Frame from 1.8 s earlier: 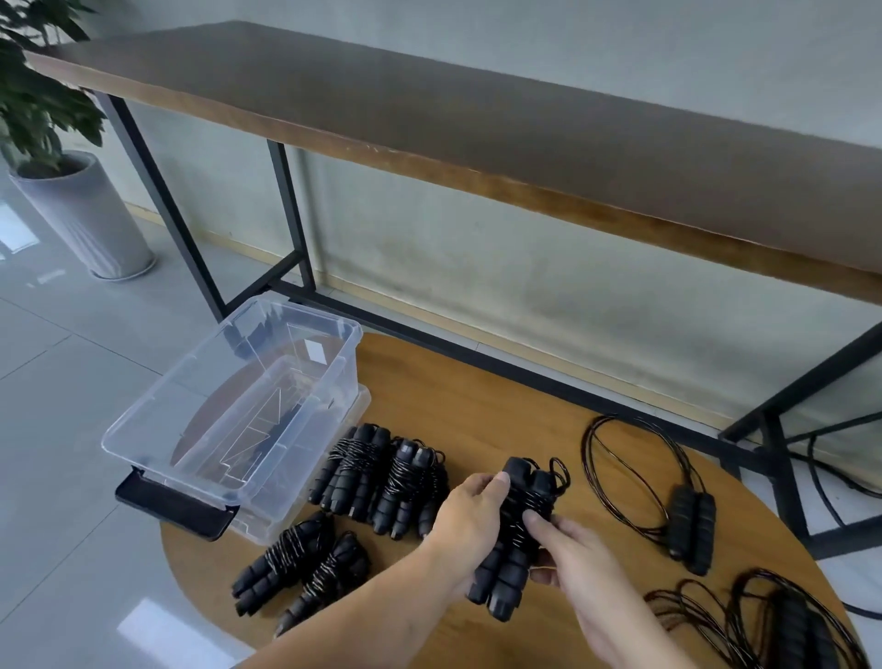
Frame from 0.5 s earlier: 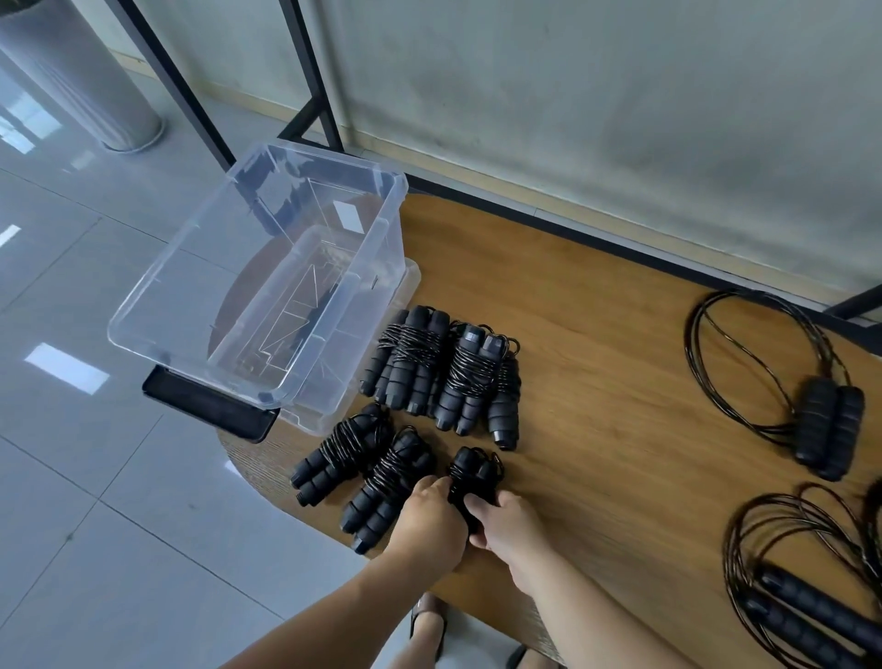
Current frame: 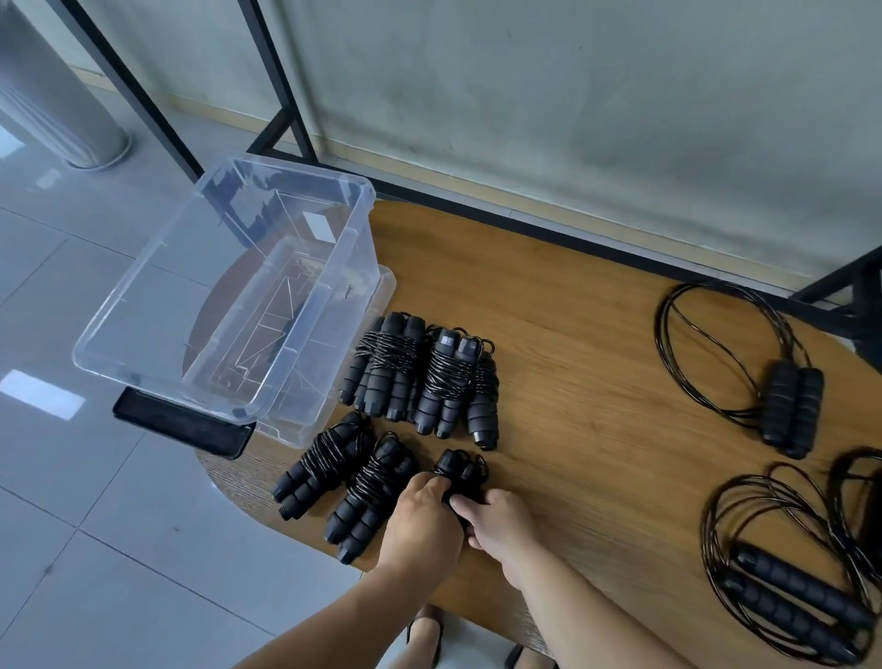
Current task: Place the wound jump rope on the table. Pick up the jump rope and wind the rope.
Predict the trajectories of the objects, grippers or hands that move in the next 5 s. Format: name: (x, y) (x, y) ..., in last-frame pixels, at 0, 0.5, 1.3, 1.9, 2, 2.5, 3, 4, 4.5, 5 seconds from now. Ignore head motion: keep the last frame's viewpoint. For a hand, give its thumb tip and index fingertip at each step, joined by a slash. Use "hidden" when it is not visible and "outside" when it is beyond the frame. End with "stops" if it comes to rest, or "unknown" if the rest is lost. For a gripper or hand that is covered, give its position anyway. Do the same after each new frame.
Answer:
black jump rope with foam handles: (765, 388) (765, 388) (765, 388) (780, 379) (781, 386) (881, 453) outside outside outside outside
left hand: (440, 495)/(448, 466) (502, 448)/(503, 472) (801, 451)/(806, 459) (790, 412)/(769, 381) (794, 418)/(772, 389) outside outside outside outside unknown
right hand: (446, 491)/(460, 512) (524, 476)/(516, 494) outside (828, 400)/(811, 406) (814, 407)/(801, 416) outside outside outside outside outside

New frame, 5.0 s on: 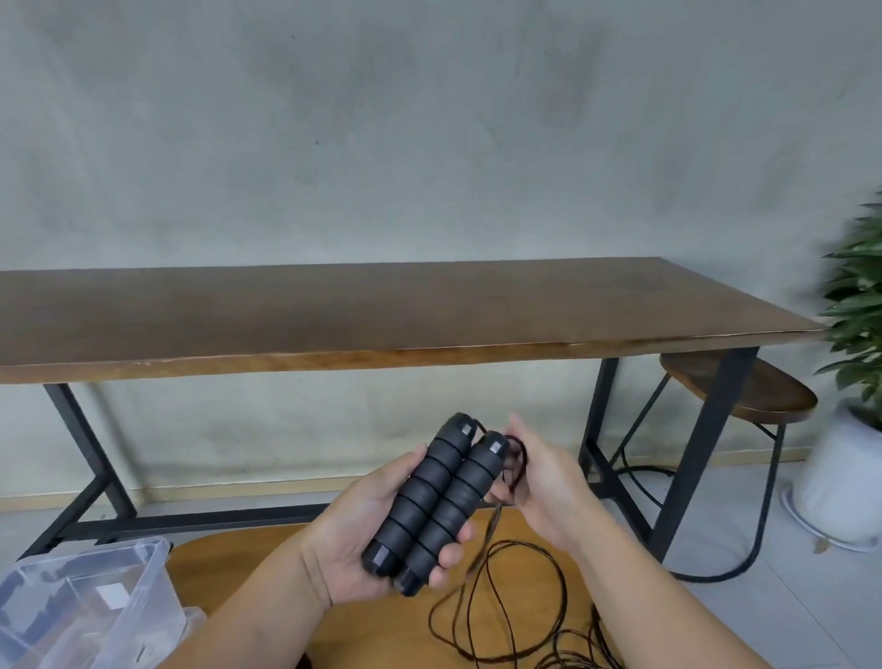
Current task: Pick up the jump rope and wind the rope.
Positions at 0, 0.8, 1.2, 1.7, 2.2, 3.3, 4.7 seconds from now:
black jump rope with foam handles: (438, 505) (442, 473) (433, 505) (454, 521) (447, 502) (437, 524) (433, 487)
left hand: (442, 450)/(495, 498) (444, 426)/(476, 455) (446, 460)/(469, 500) (471, 542)/(477, 480) (456, 555)/(459, 513) (434, 502)/(431, 484) (391, 487)/(394, 459)
right hand: (505, 416)/(491, 454) (478, 511)/(472, 567) (465, 563)/(495, 601) (467, 481)/(473, 484) (437, 465)/(434, 482) (453, 539)/(468, 547) (410, 541)/(424, 586)

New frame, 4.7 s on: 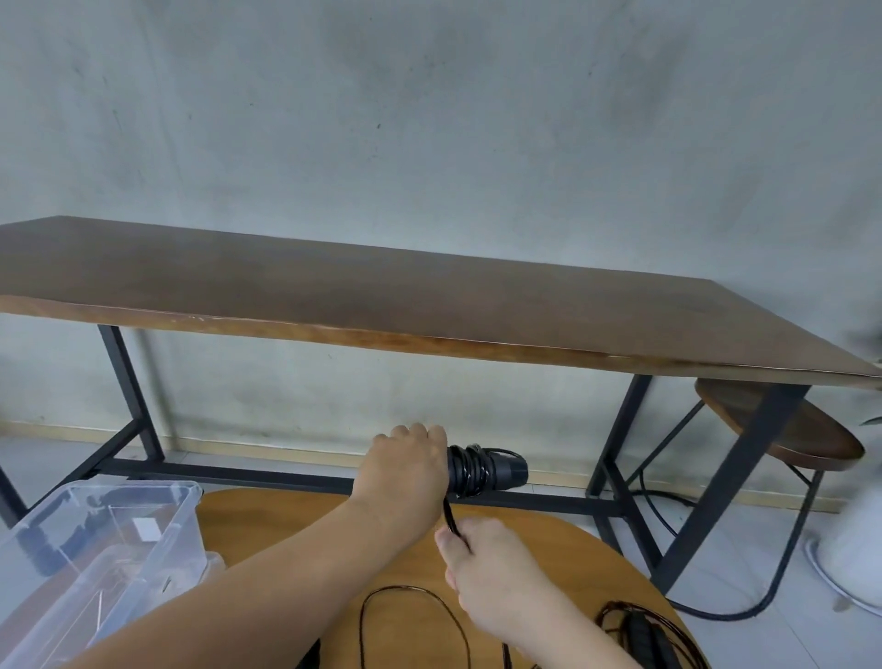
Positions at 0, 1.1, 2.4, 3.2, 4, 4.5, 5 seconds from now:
black jump rope with foam handles: (466, 472) (503, 468) (489, 527) (495, 460) (469, 503) (496, 544) (503, 515)
left hand: (424, 466)/(429, 440) (486, 489)/(494, 419) (451, 488)/(475, 477) (476, 479)/(510, 439) (426, 487)/(448, 458) (473, 528)/(497, 520) (522, 569)/(524, 524)
right hand: (440, 520)/(449, 565) (482, 463)/(494, 470) (487, 474)/(500, 475) (500, 468)/(486, 482) (478, 523)/(502, 555) (485, 506)/(493, 496) (503, 483)/(499, 499)

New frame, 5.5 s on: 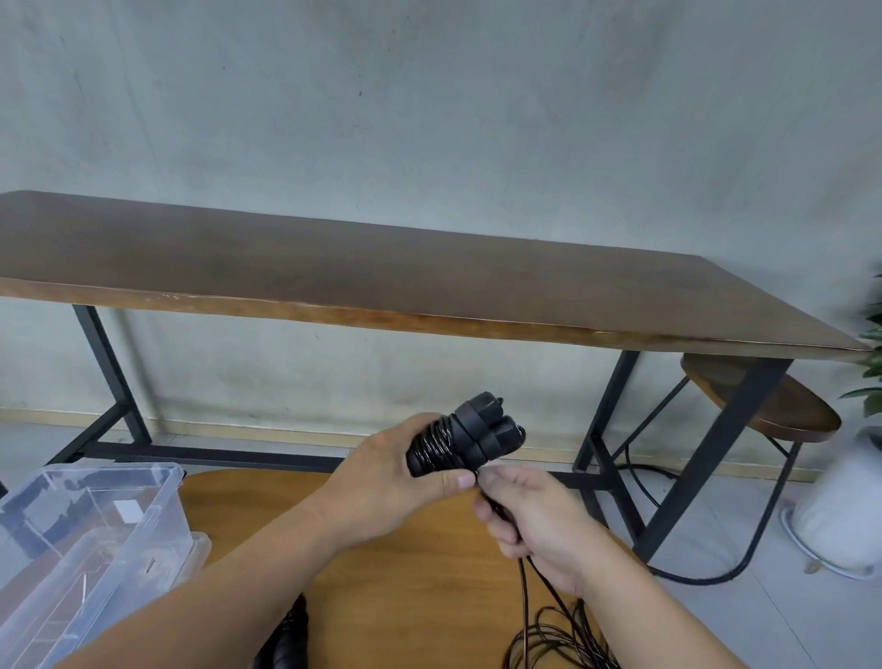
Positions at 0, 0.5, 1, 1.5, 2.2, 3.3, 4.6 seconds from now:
black jump rope with foam handles: (455, 441) (468, 469) (477, 512) (485, 514) (457, 479) (466, 473) (460, 507)
left hand: (482, 481)/(467, 427) (470, 485)/(450, 452) (452, 509)/(478, 478) (485, 554)/(496, 513) (481, 500)/(486, 443) (479, 484)/(481, 434) (506, 505)/(496, 498)
right hand: (477, 474)/(465, 494) (462, 515)/(471, 545) (479, 507)/(495, 513) (492, 469)/(503, 474) (490, 484)/(487, 512) (464, 506)/(481, 519) (499, 432)/(496, 457)

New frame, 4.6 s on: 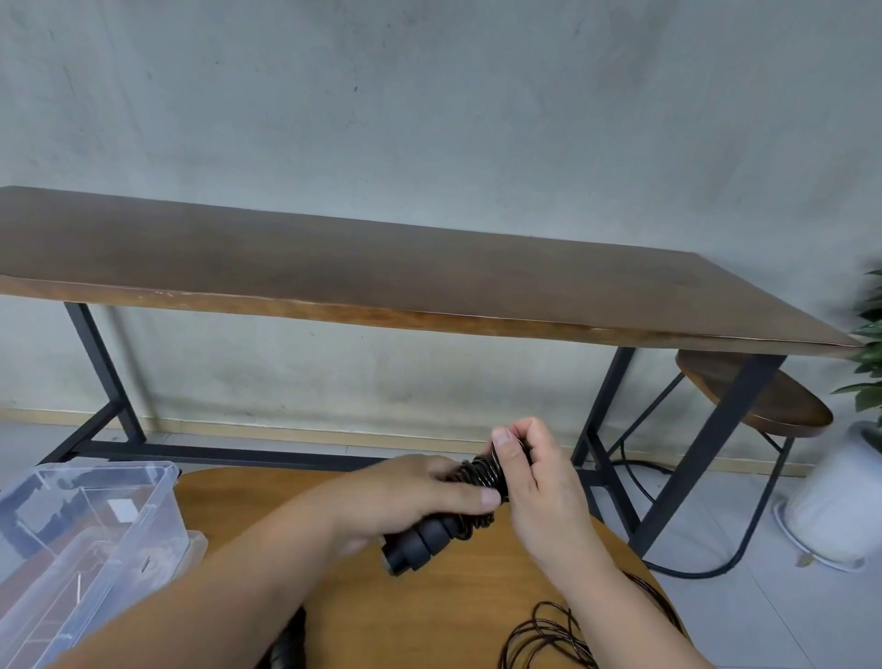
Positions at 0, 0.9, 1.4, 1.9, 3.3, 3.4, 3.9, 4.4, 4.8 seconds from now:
black jump rope with foam handles: (458, 503) (437, 493) (448, 483) (453, 476) (446, 505) (446, 502) stops
left hand: (503, 501)/(494, 494) (482, 502)/(471, 444) (492, 503)/(462, 440) (492, 506)/(472, 432) (447, 456)/(472, 439) (448, 456)/(476, 436) (459, 459)/(476, 435) (446, 456)/(464, 430) (445, 459)/(468, 446)
right hand: (497, 429)/(493, 453) (495, 437)/(483, 431) (484, 442)/(494, 444) (478, 457)/(481, 458) (477, 458)/(481, 443) (477, 457)/(485, 447) (478, 468)/(473, 470) (465, 469)/(476, 489) (475, 494)/(478, 497)

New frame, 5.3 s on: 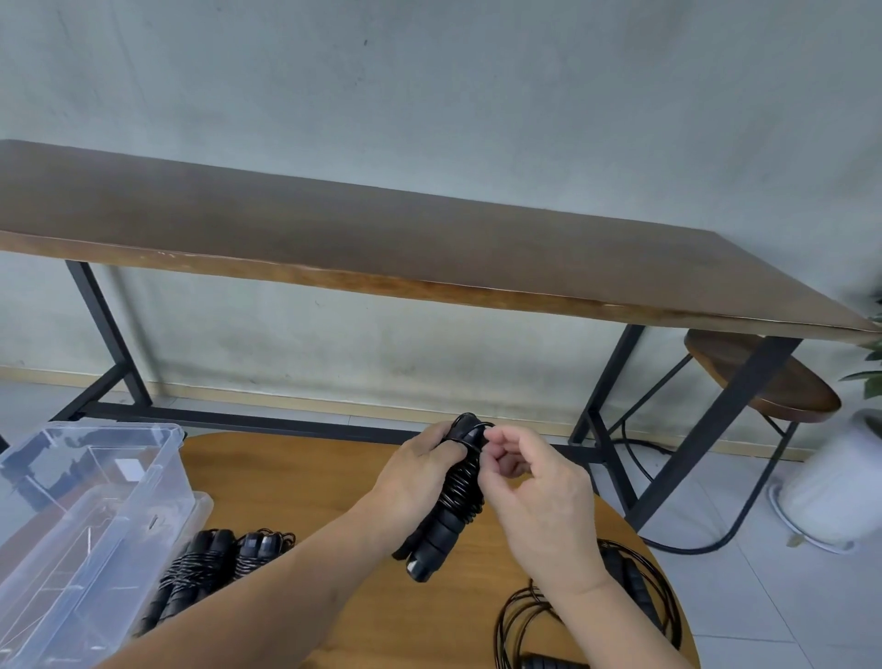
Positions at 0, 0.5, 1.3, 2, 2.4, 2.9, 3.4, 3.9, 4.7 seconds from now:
black jump rope with foam handles: (451, 494) (459, 488) (459, 495) (448, 513) (461, 514) (443, 500) (424, 495) (374, 530) outside
left hand: (467, 446)/(481, 437) (473, 443)/(489, 432) (474, 447)/(493, 438) (470, 468)/(478, 452) (489, 480)/(493, 467) (469, 432)/(486, 454) (438, 413)/(450, 450) (366, 496)/(372, 495) outside/(192, 652)
right hand: (485, 462)/(481, 440) (494, 470)/(500, 441) (493, 477)/(490, 437) (488, 475)/(480, 447) (497, 462)/(492, 442) (466, 467)/(469, 457) (455, 469)/(453, 452) (387, 513)/(388, 523) outside

